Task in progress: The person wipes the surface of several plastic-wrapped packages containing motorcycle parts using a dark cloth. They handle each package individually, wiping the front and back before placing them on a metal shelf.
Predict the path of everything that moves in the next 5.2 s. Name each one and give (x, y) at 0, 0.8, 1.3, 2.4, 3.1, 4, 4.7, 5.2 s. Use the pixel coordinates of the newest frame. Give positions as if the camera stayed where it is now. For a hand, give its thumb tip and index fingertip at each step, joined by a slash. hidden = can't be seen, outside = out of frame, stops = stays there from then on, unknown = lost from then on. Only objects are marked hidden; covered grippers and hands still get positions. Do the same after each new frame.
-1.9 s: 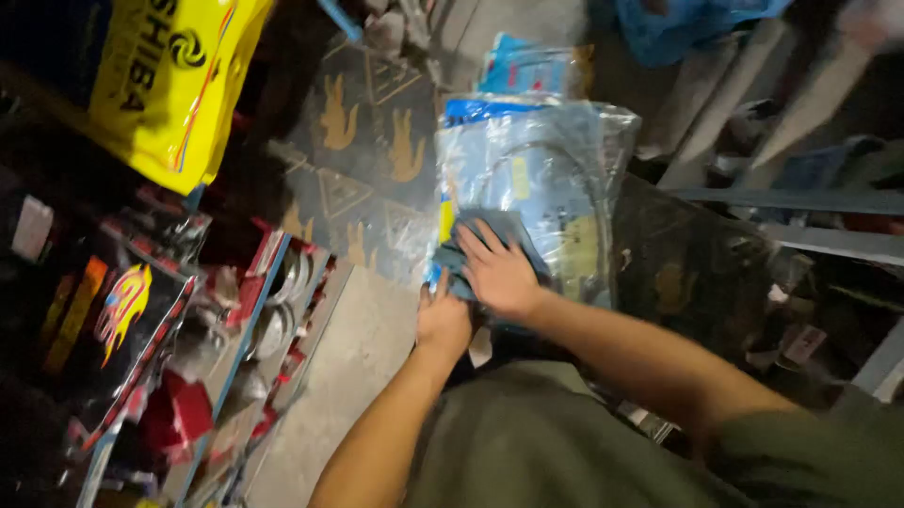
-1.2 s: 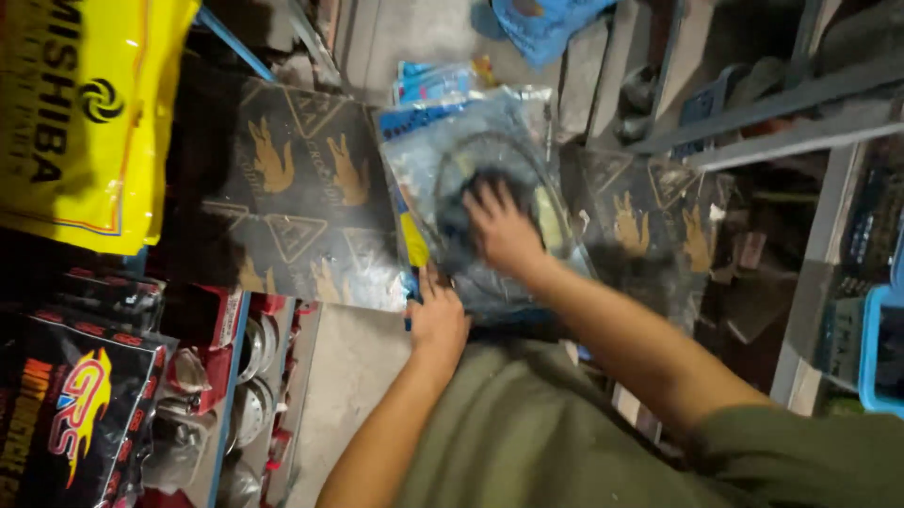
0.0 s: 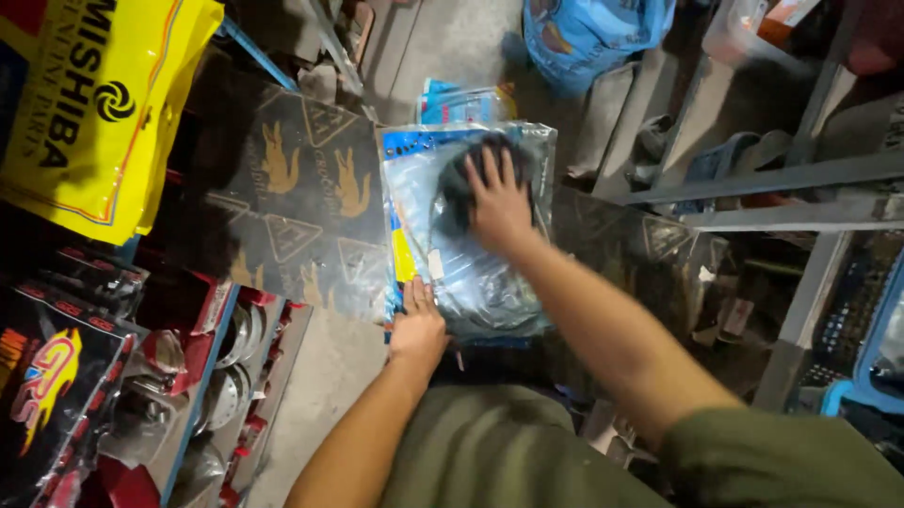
dark cloth: (480, 183) (485, 273) (506, 183) (483, 316) (481, 260) (472, 279) (480, 321) (485, 311)
blue STR cable package: (469, 233) (471, 215) (473, 228) (473, 245) (470, 218) (446, 245) (448, 245) (454, 244)
left hand: (449, 339)/(425, 286) (442, 315)/(426, 278) (460, 330)/(443, 284) (480, 300)/(468, 283) (443, 332)/(435, 304) (424, 327)/(410, 296) (426, 326)/(414, 307) (430, 335)/(421, 303)
right hand: (471, 207)/(467, 162) (474, 292)/(471, 251) (486, 205)/(489, 166) (492, 317)/(480, 292) (449, 299)/(434, 267) (444, 294)/(443, 260) (446, 342)/(450, 308) (455, 330)/(455, 294)

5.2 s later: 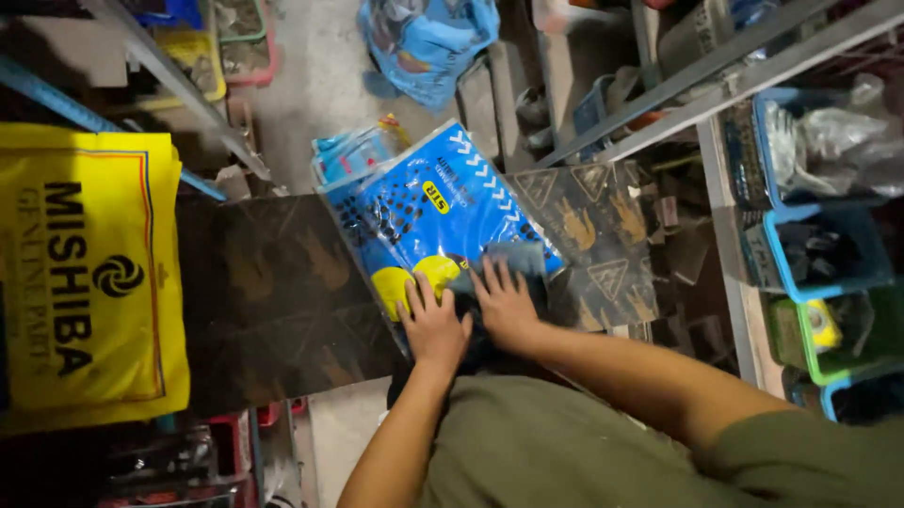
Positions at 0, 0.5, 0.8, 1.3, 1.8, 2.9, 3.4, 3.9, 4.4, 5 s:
dark cloth: (504, 275) (424, 210) (400, 181) (495, 277) (508, 303) (420, 182) (423, 180) (421, 198) (428, 261) (475, 384)
blue STR cable package: (449, 229) (436, 222) (440, 210) (451, 222) (437, 246) (473, 253) (462, 216) (426, 232) (431, 243) (415, 274)
left hand: (465, 319)/(445, 295) (473, 294)/(450, 281) (469, 284)/(446, 270) (440, 279)/(408, 271) (433, 291)/(418, 287) (433, 284)/(441, 287) (419, 271)/(421, 269) (399, 268)/(392, 266) (382, 276)/(385, 270) (492, 309)/(475, 284)
right hand: (486, 304)/(472, 273) (421, 231)/(399, 226) (394, 237)/(364, 220) (485, 325)/(464, 308) (503, 331)/(488, 316) (426, 246)/(409, 238) (420, 250)/(397, 233) (419, 220)/(408, 190) (435, 270)/(414, 255) (469, 287)/(458, 263)

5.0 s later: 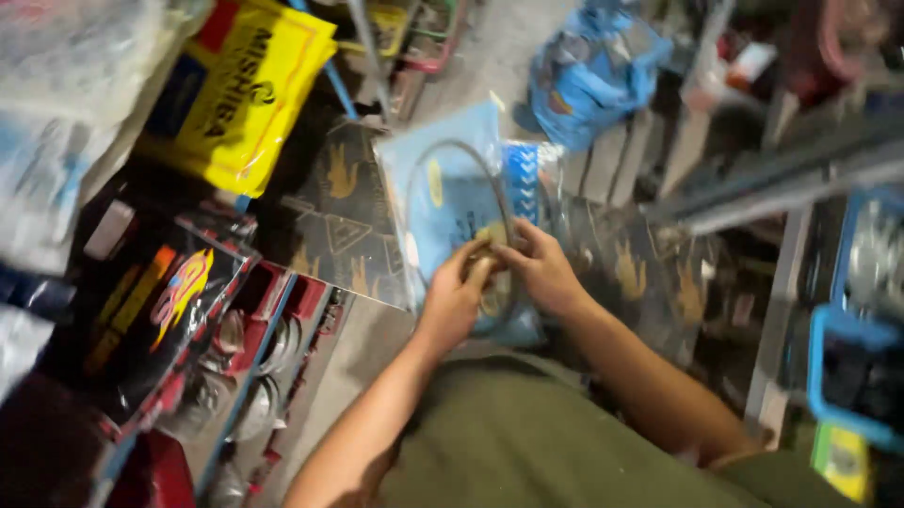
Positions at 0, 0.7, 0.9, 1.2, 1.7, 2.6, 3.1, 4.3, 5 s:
dark cloth: (452, 309) outside outside outside outside (577, 322) (516, 243) (609, 324) (584, 321)
blue STR cable package: (455, 212) (228, 457) outside outside outside hidden hidden hidden hidden
blue STR cable package: (523, 183) (523, 183) (523, 183) (523, 183) (523, 183) (530, 256) (527, 277) (516, 258) (564, 278)
left hand: (498, 265)/(496, 244) outside outside outside (83, 497)/(27, 475) (491, 300)/(458, 272) (500, 315)/(488, 309) (493, 292)/(485, 275) (552, 376)/(529, 331)
right hand: (491, 250)/(492, 229) outside/(327, 481) (259, 416)/(257, 387) (50, 415)/outside (92, 455)/(46, 461) (539, 326)/(564, 298) (474, 267)/(472, 236) (564, 331)/(564, 312) (561, 342)/(557, 320)

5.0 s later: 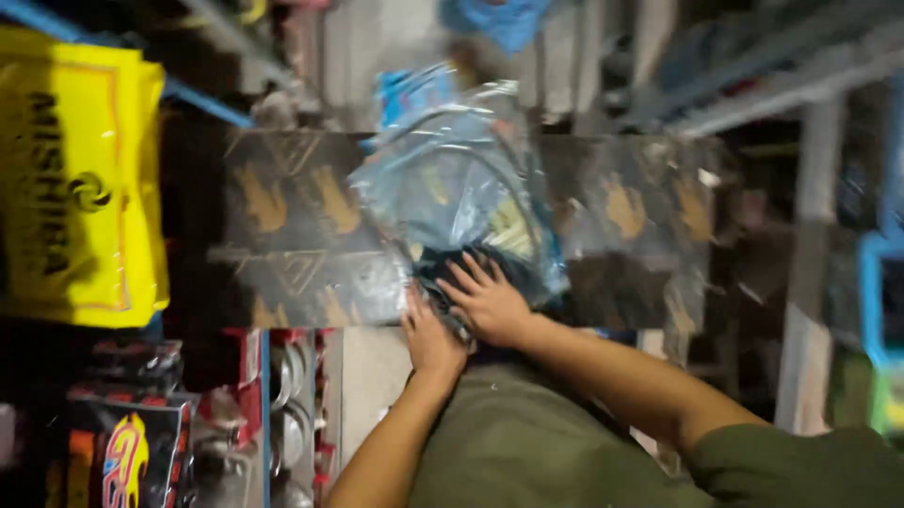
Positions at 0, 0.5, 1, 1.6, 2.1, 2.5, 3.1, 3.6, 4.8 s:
dark cloth: (469, 278) (413, 243) (508, 258) (470, 273) (488, 295) (655, 179) (467, 116) (509, 132) (488, 138)
blue STR cable package: (459, 219) (478, 218) (459, 216) (477, 218) (476, 212) (525, 196) (531, 215) (526, 224) (499, 215)
left hand: (469, 336)/(431, 296) (496, 326)/(454, 285) (476, 327)/(435, 279) (444, 320)/(438, 283) (430, 256)/(421, 255) (560, 237)/(552, 222) (508, 291)/(463, 246) (510, 296)/(459, 252) (442, 251)/(445, 255)
right hand: (453, 308)/(443, 284) (412, 268)/(388, 258) (498, 286)/(492, 248) (458, 304)/(445, 279) (468, 321)/(457, 303) (655, 216)/(672, 170) (464, 154)/(457, 118) (506, 165)/(495, 136) (467, 173)/(478, 133)

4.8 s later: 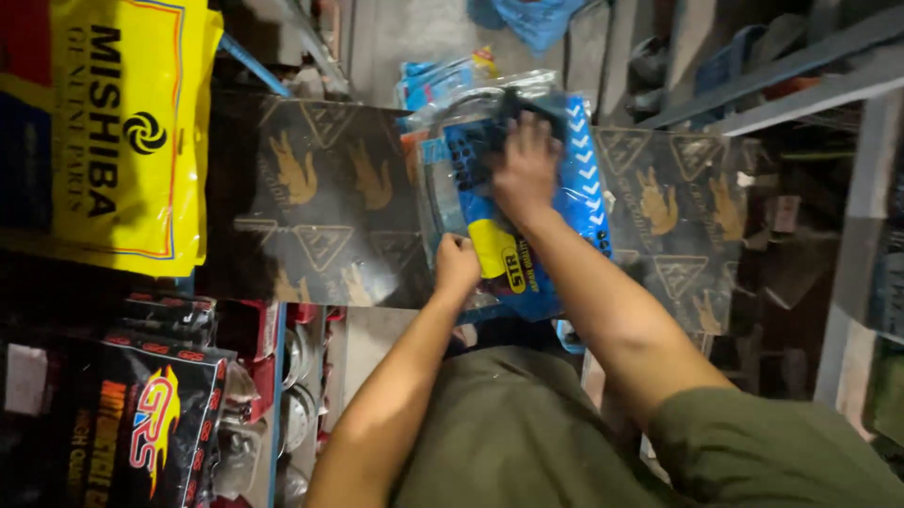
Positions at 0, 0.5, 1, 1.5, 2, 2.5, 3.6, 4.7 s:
dark cloth: (520, 130) (508, 122) (457, 195) (529, 224) outside outside (319, 491) (386, 320)
blue STR cable package: (525, 209) (473, 221) (459, 217) (371, 181) outside outside outside hidden
Takasago cable package: (435, 176) (435, 176) (435, 176) (435, 176) (435, 176) (435, 176) (435, 176) (470, 288)
left hand: (466, 242)/(467, 247) (407, 242)/(414, 244) (411, 232)/(408, 226) (324, 278)/(334, 246) outside outside outside (408, 356)/(392, 344)
right hand: (496, 165)/(510, 124) (488, 162)/(495, 130) (447, 235)/(447, 208) (536, 208)/(545, 170) (376, 438)/(333, 371) outside (330, 468)/(314, 453) (396, 351)/(374, 345)

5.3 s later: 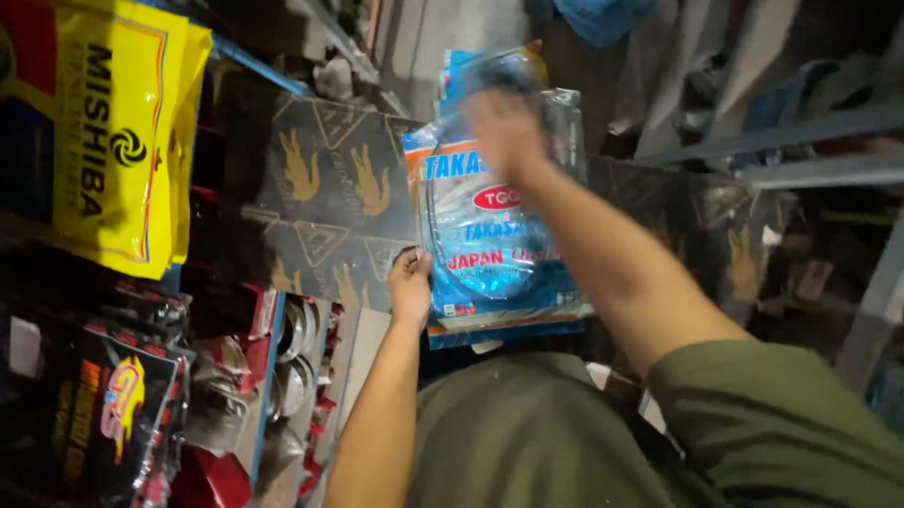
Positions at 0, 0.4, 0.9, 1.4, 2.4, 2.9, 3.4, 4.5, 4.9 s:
dark cloth: (497, 87) (493, 245) (487, 283) (496, 296) (509, 201) (506, 304) (649, 241) (535, 147) (496, 224)
Takasago cable package: (497, 219) (512, 215) (531, 219) (520, 231) (532, 161) (546, 213) (494, 242) (496, 242) (502, 244)
left hand: (427, 256)/(426, 254) (435, 262)/(435, 247) (449, 261)/(447, 250) (457, 292)/(458, 251) (475, 241)/(457, 227) (494, 219)/(464, 204) (524, 276)/(498, 240) (504, 306)/(452, 260) (452, 281)/(436, 260)
right hand: (475, 119)/(474, 101) (463, 291)/(454, 261) (472, 336)/(460, 316) (494, 297)/(482, 283) (502, 220)/(483, 184) (520, 319)/(513, 305) (649, 282)/(661, 248) (515, 182)/(515, 141) (460, 253)/(454, 240)

